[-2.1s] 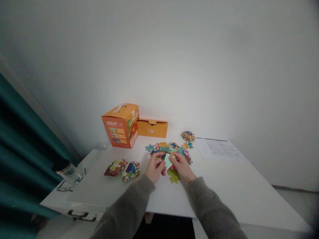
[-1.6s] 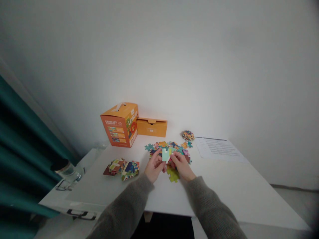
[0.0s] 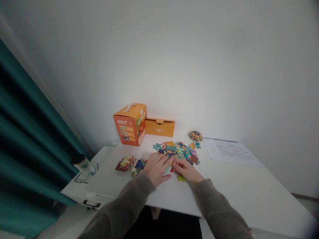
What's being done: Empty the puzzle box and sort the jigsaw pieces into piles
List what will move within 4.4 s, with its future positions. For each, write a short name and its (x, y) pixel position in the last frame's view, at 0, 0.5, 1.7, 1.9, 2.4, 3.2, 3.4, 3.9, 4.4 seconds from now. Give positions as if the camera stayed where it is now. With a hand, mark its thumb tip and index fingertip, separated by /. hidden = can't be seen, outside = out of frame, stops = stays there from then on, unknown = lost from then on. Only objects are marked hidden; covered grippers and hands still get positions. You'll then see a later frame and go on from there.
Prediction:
mint green puzzle piece: (168, 170) (140, 163) (139, 165) (139, 165) (139, 165) (139, 165) hidden hidden hidden
teal patterned puzzle piece: hidden hidden hidden (182, 156) (179, 153) (166, 164) (143, 162) (142, 163) (141, 165)
left hand: (170, 175)/(174, 158) (140, 170)/(146, 155) (178, 164)/(179, 161) (176, 160)/(178, 159) (173, 154)/(173, 150) (165, 169)/(166, 158) (143, 166)/(144, 157) (158, 165)/(158, 161) (177, 180)/(178, 171)
right hand: (174, 163)/(176, 170) (180, 155)/(180, 159) (186, 155)/(182, 155) (185, 154)/(182, 155) (182, 153)/(183, 159) (182, 153)/(181, 157) (183, 155)/(181, 155) (187, 153)/(185, 150) (189, 152)/(187, 148)

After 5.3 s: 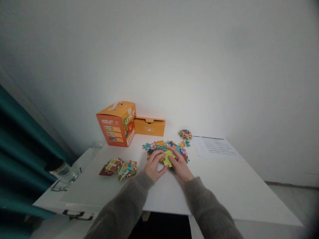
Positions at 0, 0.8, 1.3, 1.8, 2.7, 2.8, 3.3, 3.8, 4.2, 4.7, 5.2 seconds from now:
lime-backed puzzle piece with cream, teal and red stripes: (168, 158) (164, 159) (165, 158) (152, 167) (128, 168) (128, 168) (128, 168) hidden hidden hidden hidden
cream and pink puzzle piece: hidden hidden hidden hidden hidden hidden (166, 160) (146, 164) (130, 166) stops
left hand: (165, 165)/(166, 155) (158, 156)/(158, 164) (163, 161)/(159, 148) (156, 171)/(156, 156) (162, 165)/(167, 160) (162, 163)/(166, 158) (164, 165)/(164, 153) (142, 169)/(145, 158) (122, 172)/(129, 160) (162, 169)/(166, 160) (161, 159)/(160, 157)
right hand: (169, 157)/(167, 149) (170, 156)/(171, 163) (170, 155)/(173, 163) (170, 156)/(169, 162) (172, 160)/(169, 158) (174, 156)/(171, 156) (169, 156)/(170, 162) (170, 156)/(168, 156) (169, 160)/(166, 156) (166, 163)/(163, 158) (169, 158)/(169, 164)

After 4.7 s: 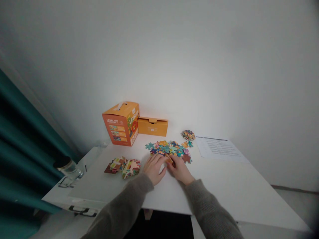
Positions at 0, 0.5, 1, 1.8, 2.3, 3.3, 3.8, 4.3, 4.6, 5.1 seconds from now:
blue patterned puzzle piece: hidden (166, 158) (168, 162) (169, 165) (154, 167) (132, 166) stops
left hand: (164, 168)/(169, 160) (164, 158)/(163, 157) (166, 159)/(165, 159) (168, 173)/(171, 157) (154, 171)/(154, 167) (162, 167)/(163, 154) (160, 160)/(161, 157) (160, 161)/(164, 160) (164, 156)/(164, 155) (170, 157)/(167, 156)
right hand: (169, 162)/(166, 158) (171, 158)/(172, 163) (171, 157)/(174, 163) (171, 158)/(175, 166) (175, 155)/(173, 161) (178, 155)/(175, 152) (176, 155)/(173, 156) (175, 157)/(171, 157) (174, 157)/(171, 155) (177, 152)/(177, 157)

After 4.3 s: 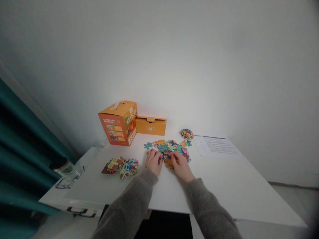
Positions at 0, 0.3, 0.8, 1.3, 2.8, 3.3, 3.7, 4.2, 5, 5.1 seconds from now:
dark blue puzzle piece: hidden hidden hidden hidden hidden hidden (179, 163) (180, 158) (175, 134) (175, 134)
left hand: (158, 160)/(162, 160) (162, 155)/(162, 155) (168, 156)/(165, 156) (163, 158)/(164, 158) stops
right hand: (173, 156)/(169, 156) (172, 156)/(169, 154) (175, 151)/(175, 156) (181, 149)/(181, 154) (172, 160)/(171, 150) (178, 149)/(176, 148) (176, 164)/(175, 159) (179, 155)/(181, 157) (174, 138)/(172, 137) (171, 137)/(170, 137)

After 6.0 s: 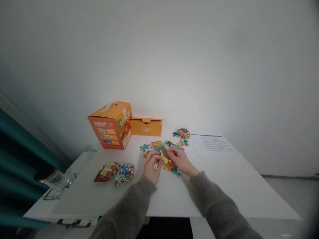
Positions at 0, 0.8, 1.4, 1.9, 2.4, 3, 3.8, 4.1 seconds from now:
brown puzzle piece with green stripe: (164, 157) (164, 160) (150, 172) (106, 171) (105, 175) stops
left hand: (160, 161)/(162, 161) (162, 159)/(162, 156) (153, 170)/(151, 157) (111, 169)/(108, 162) (117, 164)/(117, 157) (159, 168)/(160, 160) (153, 163)/(156, 161) (153, 162)/(156, 163)
right hand: (166, 152)/(169, 157) (167, 157)/(169, 162) (167, 157)/(165, 161) (167, 157)/(165, 159) (170, 155)/(167, 157) (172, 156)/(168, 155) (170, 158)/(166, 158) (167, 160)/(165, 159)

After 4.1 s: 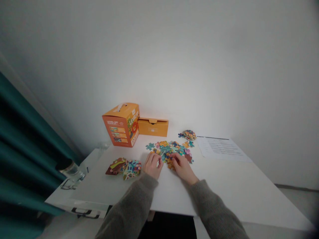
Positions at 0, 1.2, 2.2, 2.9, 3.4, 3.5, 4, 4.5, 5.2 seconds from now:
green and white puzzle piece: hidden (168, 157) (166, 165) (119, 163) stops
left hand: (158, 160)/(162, 160) (167, 163)/(166, 152) (165, 166)/(166, 156) (113, 169)/(125, 155) (128, 166)/(134, 156) (140, 167)/(147, 158) (165, 167)/(167, 155) (164, 166)/(164, 164) (164, 159)/(163, 150)
right hand: (173, 158)/(170, 157) (178, 153)/(175, 150) (167, 162)/(170, 160) (174, 156)/(174, 150) (179, 153)/(179, 148) (179, 153)/(177, 149) (176, 158)/(175, 153) (172, 161)/(169, 153) (173, 155)/(174, 160)

